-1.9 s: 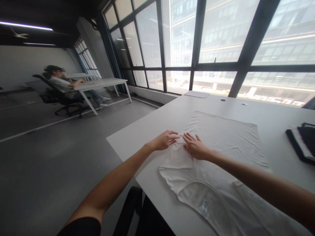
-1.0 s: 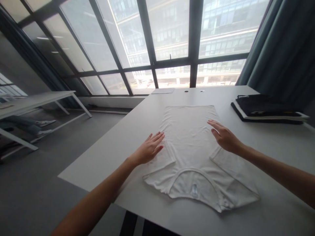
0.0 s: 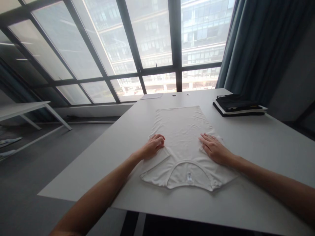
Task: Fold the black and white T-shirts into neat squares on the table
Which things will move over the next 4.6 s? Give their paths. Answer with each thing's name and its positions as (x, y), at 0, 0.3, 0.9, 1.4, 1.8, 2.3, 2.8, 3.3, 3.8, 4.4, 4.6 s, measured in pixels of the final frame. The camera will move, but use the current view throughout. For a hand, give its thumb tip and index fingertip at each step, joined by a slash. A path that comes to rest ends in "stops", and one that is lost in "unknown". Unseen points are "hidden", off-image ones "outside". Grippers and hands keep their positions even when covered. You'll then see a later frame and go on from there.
left hand: (164, 146)/(163, 146) (162, 142)/(166, 138) (163, 148)/(165, 139) (162, 146)/(164, 137) (162, 145)/(160, 137) (144, 141)/(148, 141) (164, 147)/(164, 139) (166, 149)/(167, 140) stops
right hand: (203, 145)/(198, 138) (204, 145)/(198, 138) (169, 160)/(167, 158) (170, 158)/(172, 159) (192, 136)/(188, 136) (212, 139)/(207, 136) (209, 142)/(205, 134) (204, 152)/(205, 154) (204, 150)/(205, 153) (207, 142)/(204, 135) (211, 136)/(209, 128)

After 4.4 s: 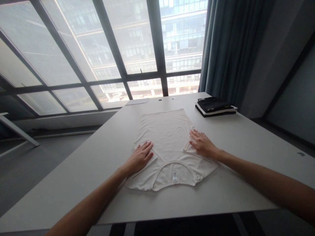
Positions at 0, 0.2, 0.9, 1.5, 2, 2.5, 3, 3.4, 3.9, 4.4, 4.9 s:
left hand: (153, 153)/(154, 144) (152, 153)/(153, 144) (140, 145)/(143, 142) (141, 146)/(139, 148) (154, 154)/(153, 144) (158, 158)/(156, 144) (152, 153)/(148, 144) (148, 148)/(145, 141) (145, 148)/(149, 140) (154, 155)/(155, 155) (155, 153)/(154, 156)
right hand: (190, 142)/(188, 136) (193, 136)/(191, 129) (190, 142)/(185, 135) (189, 147)/(183, 141) (188, 149)/(184, 140) (188, 151)/(183, 141) (190, 146)/(187, 138) (190, 146)/(187, 137) (196, 136)/(190, 129) (186, 150)/(187, 152) (186, 151)/(186, 154)

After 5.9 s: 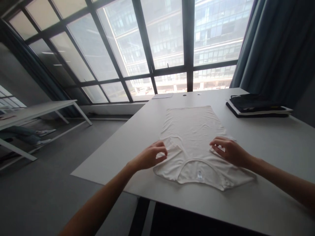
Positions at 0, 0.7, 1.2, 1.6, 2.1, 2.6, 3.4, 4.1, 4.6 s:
white T-shirt: (194, 141) (193, 142) (195, 142) (194, 142) (193, 140) (193, 141) (194, 140) (193, 132) (192, 128)
left hand: (167, 157)/(167, 157) (151, 175)/(158, 171) (158, 144)/(163, 139) (161, 146)/(163, 138) (176, 145)/(176, 136) (170, 142)/(174, 137) (166, 173)/(166, 176) (169, 128)/(167, 131) (173, 127)/(170, 131)
right hand: (214, 147)/(211, 149) (183, 154)/(177, 152) (188, 148)/(181, 147) (229, 138)/(221, 134) (221, 147)/(220, 137) (230, 149)/(221, 140) (240, 182)/(238, 187) (219, 130)/(219, 132) (212, 128)/(212, 129)

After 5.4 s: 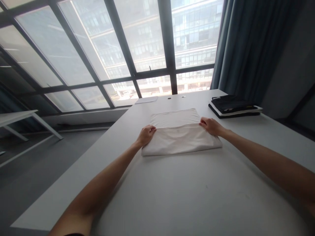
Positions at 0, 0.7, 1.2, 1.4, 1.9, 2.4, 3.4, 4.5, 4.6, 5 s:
left hand: (156, 130)/(157, 130) (158, 130)/(158, 130) (158, 128)/(159, 128) (158, 128)/(159, 129) (164, 139)/(167, 132) (157, 150)/(159, 138) (152, 129)/(151, 129) (169, 136)/(167, 130) stops
right hand: (200, 124)/(201, 125) (197, 124)/(198, 125) (196, 122)/(197, 123) (196, 121)/(197, 122) (199, 130)/(194, 127) (200, 140)/(195, 131) (194, 131)/(193, 127) (187, 128)/(188, 122) (190, 127)/(190, 121) (193, 126)/(193, 123)

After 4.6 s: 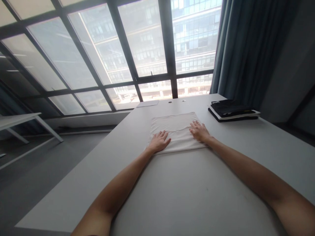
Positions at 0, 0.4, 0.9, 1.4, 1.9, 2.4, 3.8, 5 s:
left hand: (171, 139)/(169, 133) (170, 139)/(169, 133) (166, 138)/(165, 133) (154, 133)/(154, 134) (153, 131)/(153, 131) (157, 130)/(155, 132) (173, 133)/(172, 130) (161, 143)/(159, 137)
right hand: (190, 130)/(190, 125) (193, 129)/(193, 126) (205, 122)/(202, 119) (200, 127)/(200, 127) (200, 125)/(200, 125) (195, 124)/(195, 125) (185, 128)/(184, 125) (196, 137)/(195, 132)

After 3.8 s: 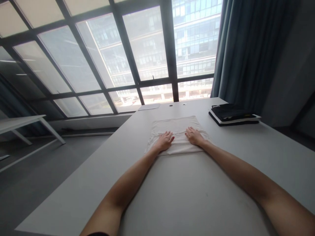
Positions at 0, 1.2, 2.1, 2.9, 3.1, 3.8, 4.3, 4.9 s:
white T-shirt: (178, 136) (178, 138) (179, 139) (179, 138) (179, 140) (181, 142) (180, 141) (180, 139)
left hand: (174, 138)/(173, 134) (162, 148)/(160, 141) (149, 158)/(152, 157) (147, 155)/(151, 157) (146, 157)/(148, 159) (145, 138)/(144, 139) (155, 132)/(154, 133) (156, 130)/(154, 131)
right hand: (185, 133)/(185, 129) (196, 142)/(196, 137) (215, 150)/(212, 152) (218, 148)/(216, 150) (221, 149)/(218, 151) (217, 124)/(217, 125) (200, 126)/(198, 127) (199, 124)/(198, 124)

